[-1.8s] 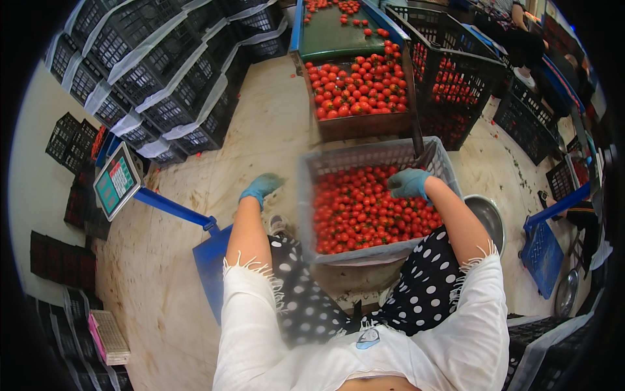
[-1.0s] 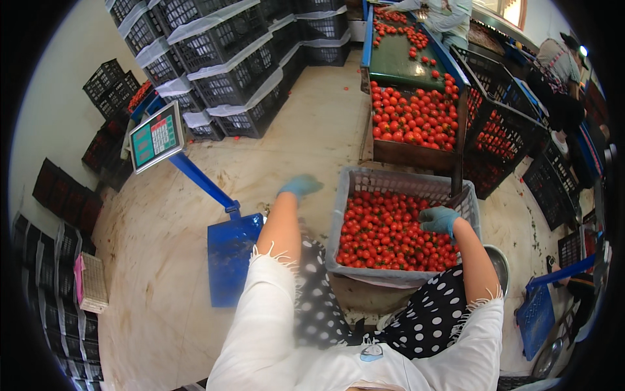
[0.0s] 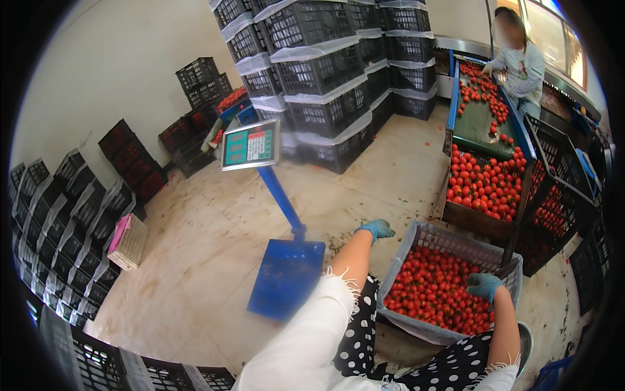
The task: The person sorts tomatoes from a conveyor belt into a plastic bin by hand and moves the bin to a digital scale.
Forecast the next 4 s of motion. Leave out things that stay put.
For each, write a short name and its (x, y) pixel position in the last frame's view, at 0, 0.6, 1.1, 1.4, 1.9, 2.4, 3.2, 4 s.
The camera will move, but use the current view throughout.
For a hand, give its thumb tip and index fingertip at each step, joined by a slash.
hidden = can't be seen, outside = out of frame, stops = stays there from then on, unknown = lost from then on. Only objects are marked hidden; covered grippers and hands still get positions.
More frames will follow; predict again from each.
brown metal chute flap: (477, 223) (477, 223) (477, 223) (477, 223) (477, 223) (464, 245) hidden hidden
left hand: (394, 235)/(387, 230) (368, 221)/(369, 218) (397, 195)/(393, 182) (449, 212)/(451, 187) (460, 227)/(467, 199) (450, 243)/(450, 241) (458, 254)/(473, 221) (452, 258)/(469, 232)
right hand: (468, 292)/(469, 282) (450, 280)/(452, 273) (450, 286)/(452, 277) (456, 293)/(456, 282) (464, 276)/(469, 260) (489, 251)/(481, 251) (479, 259)/(468, 260) (482, 261)/(490, 258)

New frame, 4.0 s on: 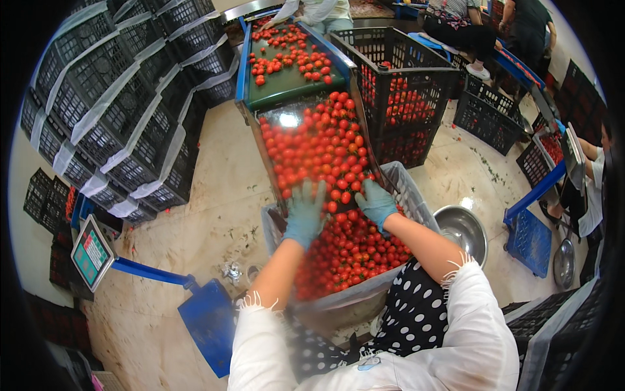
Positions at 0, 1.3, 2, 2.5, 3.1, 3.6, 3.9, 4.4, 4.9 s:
small handful of red tomatoes: hidden hidden hidden hidden hidden (329, 182) (314, 177) (399, 19) hidden
left hand: (325, 216)/(322, 183) (329, 224)/(336, 197) (326, 226)/(338, 208) (332, 231)/(340, 205) (335, 236)/(345, 205) (344, 224)/(348, 198) (350, 220)/(346, 192) (347, 223)/(354, 195) (344, 230)/(355, 208)
right hand: (357, 197)/(364, 188) (346, 201)/(344, 191) (348, 204)/(349, 194) (350, 197)/(354, 190) (353, 195)/(348, 176) (330, 187)/(329, 180) (314, 179)/(315, 177) (380, 29)/(399, 23) (348, 190)/(348, 164)

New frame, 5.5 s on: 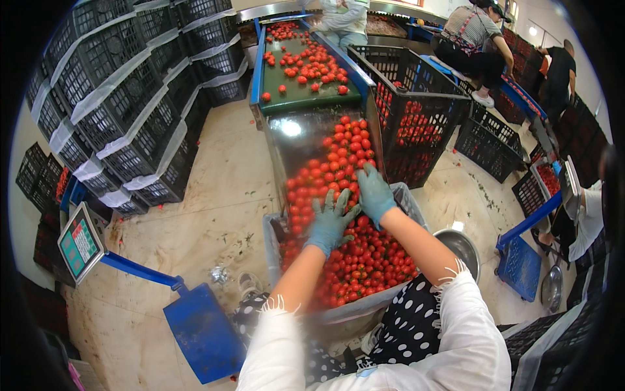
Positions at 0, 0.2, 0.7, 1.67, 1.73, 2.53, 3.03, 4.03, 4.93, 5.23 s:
single red tomato: hidden hidden hidden hidden hidden hidden hidden hidden (349, 177) (421, 62)
left hand: (351, 237)/(359, 206) (357, 235)/(366, 204) (357, 234)/(365, 204) (335, 245)/(350, 216) (335, 245)/(349, 217) (337, 253)/(342, 214) (337, 257)/(348, 224) (330, 252)/(348, 231) (344, 254)/(363, 229) (345, 257)/(363, 231)
right hand: (363, 187)/(361, 175) (361, 137)/(360, 131) (351, 132)/(351, 125) (358, 211)/(366, 189) (360, 210)/(367, 189) (357, 214)/(363, 189) (358, 214)/(361, 191) (363, 212)/(363, 192) (357, 182)/(359, 174) (394, 108)/(400, 92)

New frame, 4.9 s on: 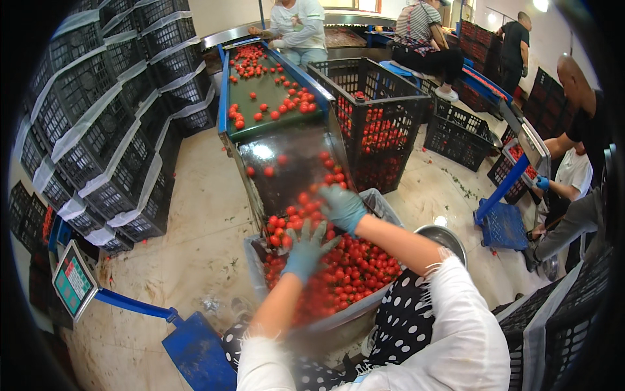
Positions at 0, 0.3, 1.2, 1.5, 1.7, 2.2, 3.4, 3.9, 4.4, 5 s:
brown metal chute flap: hidden hidden (311, 217) (311, 217) (311, 217) (316, 218) (304, 198) stops
single red tomato: (317, 191) (370, 72) hidden hidden hidden hidden hidden hidden hidden hidden
left hand: (326, 265)/(340, 238) (327, 267)/(340, 240) (318, 263)/(313, 227) (316, 266)/(313, 234) (316, 279)/(313, 259) (287, 243)/(293, 240) (340, 321)/(332, 315) (331, 321)/(336, 310) (331, 321)/(340, 303) (319, 286)/(305, 271)
right hand: (325, 195)/(326, 187) (350, 120)/(354, 104) (328, 230)/(322, 209) (325, 232)/(318, 214) (320, 248)/(310, 235) (328, 262)/(323, 251) (339, 250)/(334, 238) (298, 299)/(290, 295) (329, 265)/(323, 260) (378, 262)/(372, 251)

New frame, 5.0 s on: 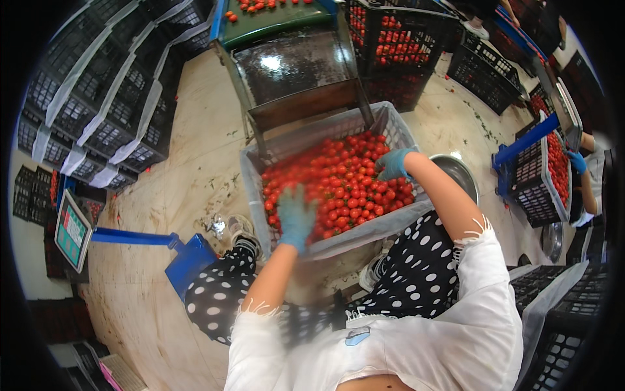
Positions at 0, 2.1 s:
left hand: (318, 204)/(303, 186) (313, 191)/(311, 185)
right hand: (385, 184)/(379, 171) (388, 106)/(384, 99)

